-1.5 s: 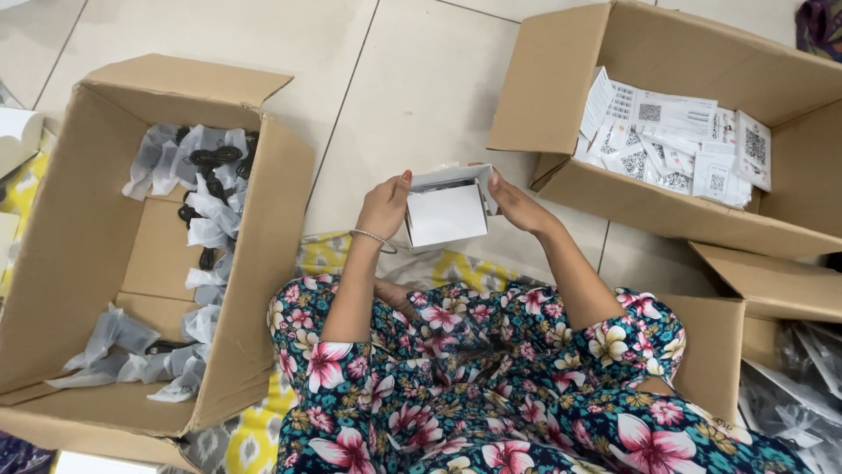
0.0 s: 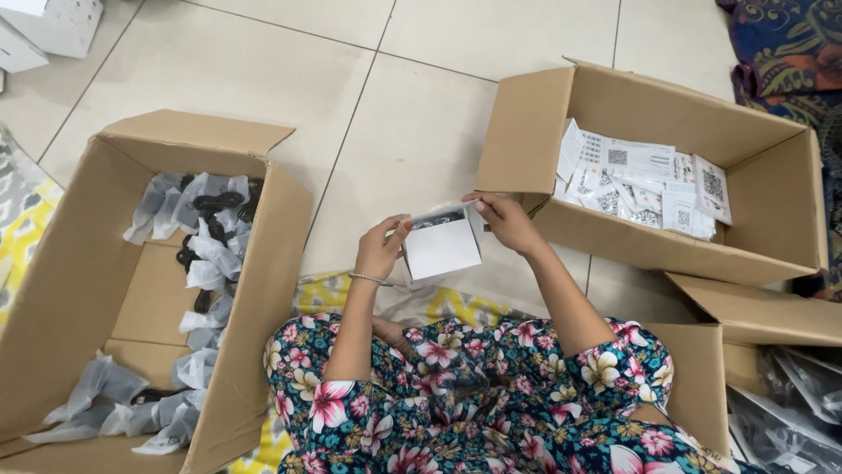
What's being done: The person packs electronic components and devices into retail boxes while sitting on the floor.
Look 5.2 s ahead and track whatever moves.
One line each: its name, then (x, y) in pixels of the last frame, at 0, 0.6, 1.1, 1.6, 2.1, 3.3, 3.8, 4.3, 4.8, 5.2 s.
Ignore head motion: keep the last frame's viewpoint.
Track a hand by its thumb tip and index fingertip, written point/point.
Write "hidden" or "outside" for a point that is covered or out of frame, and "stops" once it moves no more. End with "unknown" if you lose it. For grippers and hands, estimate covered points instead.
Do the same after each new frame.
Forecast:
white retail box: (442, 244) (441, 243) (441, 244) (440, 248) (447, 255) (442, 256) (437, 242) (425, 244) (431, 261) (425, 262)
left hand: (408, 220)/(408, 218) (408, 220)/(408, 218) (410, 226)/(408, 219) (412, 229)/(411, 219) (427, 304)/(418, 226) (435, 288)/(417, 239) (443, 270)/(415, 251) (468, 279)/(424, 238) (412, 288)/(427, 226) (420, 289)/(416, 238)
right hand: (477, 202)/(465, 202) (477, 231)/(465, 202) (474, 234)/(474, 202) (473, 223)/(477, 208) (466, 285)/(475, 214) (468, 265)/(467, 241) (459, 234)/(461, 224) (436, 225)/(429, 221) (430, 227)/(426, 227) (423, 295)/(428, 233)

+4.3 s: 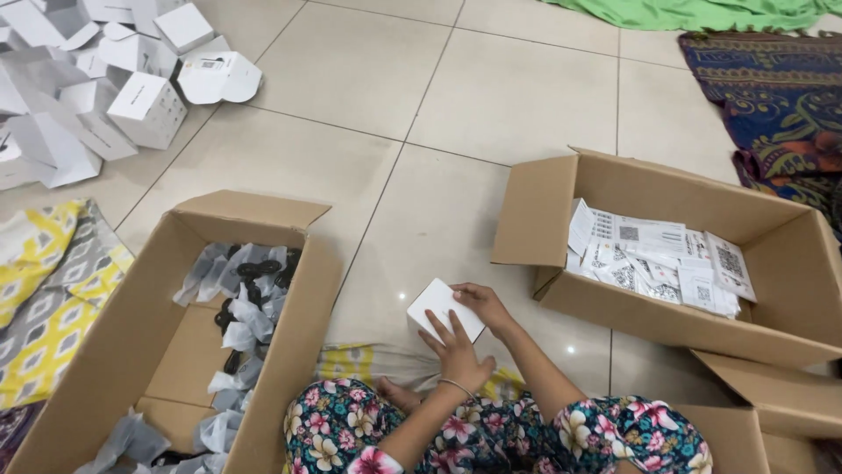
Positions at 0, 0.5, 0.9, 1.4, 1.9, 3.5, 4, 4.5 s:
white retail box: (445, 313) (451, 330) (444, 331) (456, 341) (482, 348) hidden hidden hidden
left hand: (487, 350)/(444, 307) (432, 357)/(447, 296) (439, 358)/(436, 307) (449, 366)/(438, 316) (466, 343)/(461, 298) unknown
right hand: (455, 295)/(449, 291) (450, 297)/(446, 297) (442, 364)/(448, 302) (475, 377)/(458, 303) (501, 358)/(526, 300) unknown

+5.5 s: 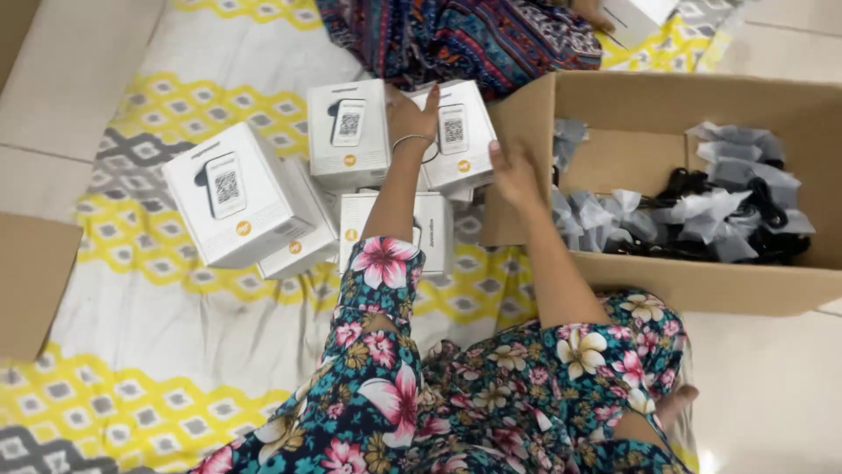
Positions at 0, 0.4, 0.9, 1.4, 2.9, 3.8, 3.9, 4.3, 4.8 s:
white retail box: (451, 134) (534, 52) outside outside outside (736, 447) stops
left hand: (441, 87)/(383, 82) (577, 64)/outside outside (715, 470)/outside (714, 440)/outside outside outside outside outside
right hand: (494, 143)/(515, 140) (516, 132)/(549, 106) outside outside outside outside outside outside outside

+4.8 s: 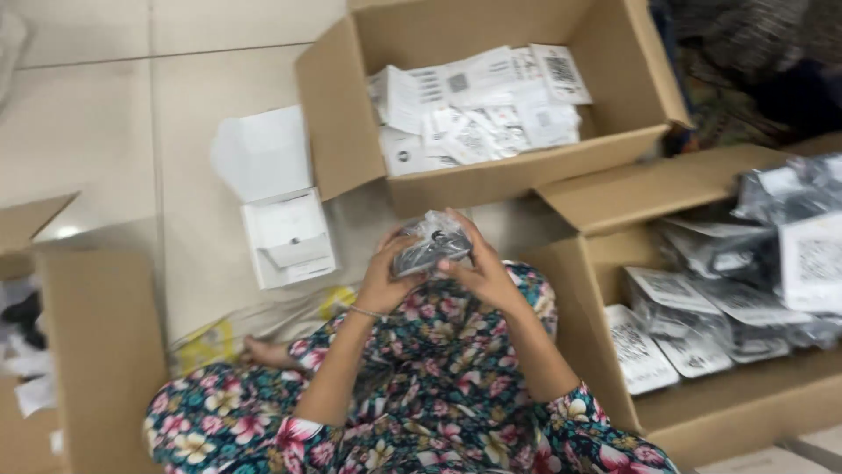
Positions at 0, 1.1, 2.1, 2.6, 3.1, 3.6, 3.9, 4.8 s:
white retail box: (287, 234) (287, 234) (287, 234) (287, 234) (287, 234) (287, 234) (287, 234) (279, 251)
payment speaker with QR code face: (430, 248) (366, 249) (284, 219) (256, 260) (256, 260) (256, 260) (256, 260) hidden
white QR code card: hidden hidden hidden hidden (479, 156) (443, 76) (303, 223) (288, 257)
left hand: (425, 279)/(420, 243) (354, 217)/(331, 202) (287, 210)/(260, 190) (344, 169)/(335, 136) (449, 135)/(445, 137) (397, 61)/(399, 37) (271, 208)/(249, 181) (152, 197)/(205, 196)
right hand: (442, 269)/(449, 219) (399, 222)/(397, 205) (314, 202)/(315, 188) (354, 184)/(345, 163) (481, 159)/(456, 131) (454, 59)/(463, 48) (314, 181)/(321, 153) (275, 128)/(274, 144)

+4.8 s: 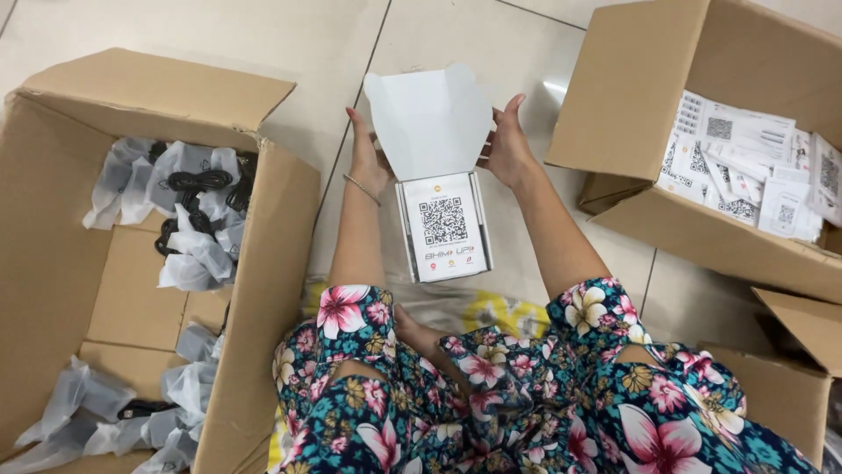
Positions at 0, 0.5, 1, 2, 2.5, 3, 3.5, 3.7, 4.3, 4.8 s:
white retail box: (441, 217) (449, 207) (458, 217) (463, 199) (474, 208) (478, 202) (472, 225) (460, 211) (455, 207) (486, 233)
white QR code card: (443, 226) (439, 209) (450, 228) hidden hidden hidden hidden hidden hidden hidden
left hand: (356, 112)/(388, 129) (419, 182)/(417, 157) (432, 206)/(425, 165) (441, 212)/(424, 185) (406, 182)/(409, 151) (417, 188)/(425, 155) (439, 227)/(436, 214) (450, 230)/(427, 211) (478, 242)/(433, 219) (507, 268)/(503, 225)
right hand: (520, 97)/(483, 108) (488, 179)/(479, 148) (495, 211)/(488, 172) (483, 202)/(490, 193) (538, 162)/(500, 140) (527, 150)/(504, 148) (506, 247)/(500, 226) (484, 222)/(495, 218) (481, 226)/(486, 195) (520, 202)/(481, 193)

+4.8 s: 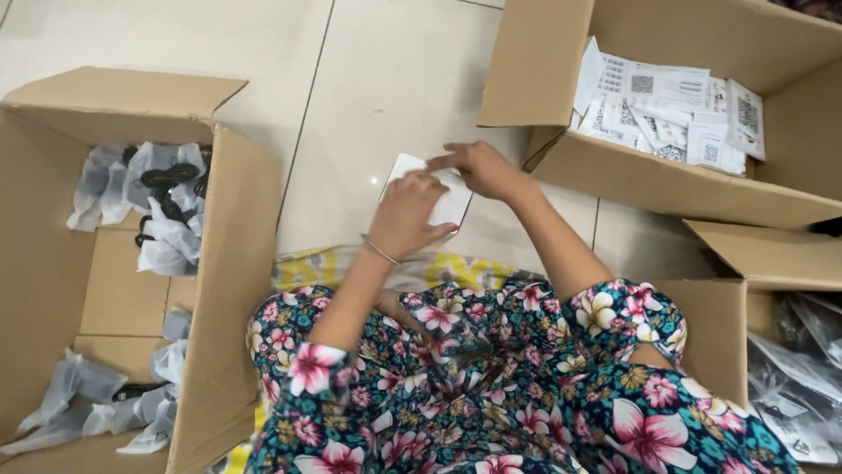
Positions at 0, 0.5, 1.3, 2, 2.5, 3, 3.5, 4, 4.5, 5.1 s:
white retail box: (428, 195) (449, 215) outside outside outside hidden hidden hidden hidden hidden
white retail box: hidden hidden hidden hidden hidden outside outside outside (493, 196) (496, 198)
left hand: (457, 230)/(450, 191) (451, 249)/(443, 183) outside/(808, 433) outside outside/(738, 463) (255, 226)/(170, 220) outside outside (506, 223)/(485, 162) (488, 226)/(455, 162)
right hand: (465, 170)/(427, 165) (460, 252)/(473, 190) outside outside outside/(710, 468) (278, 242)/(245, 213) outside outside/(159, 441) (520, 218)/(553, 202) (502, 257)/(496, 223)

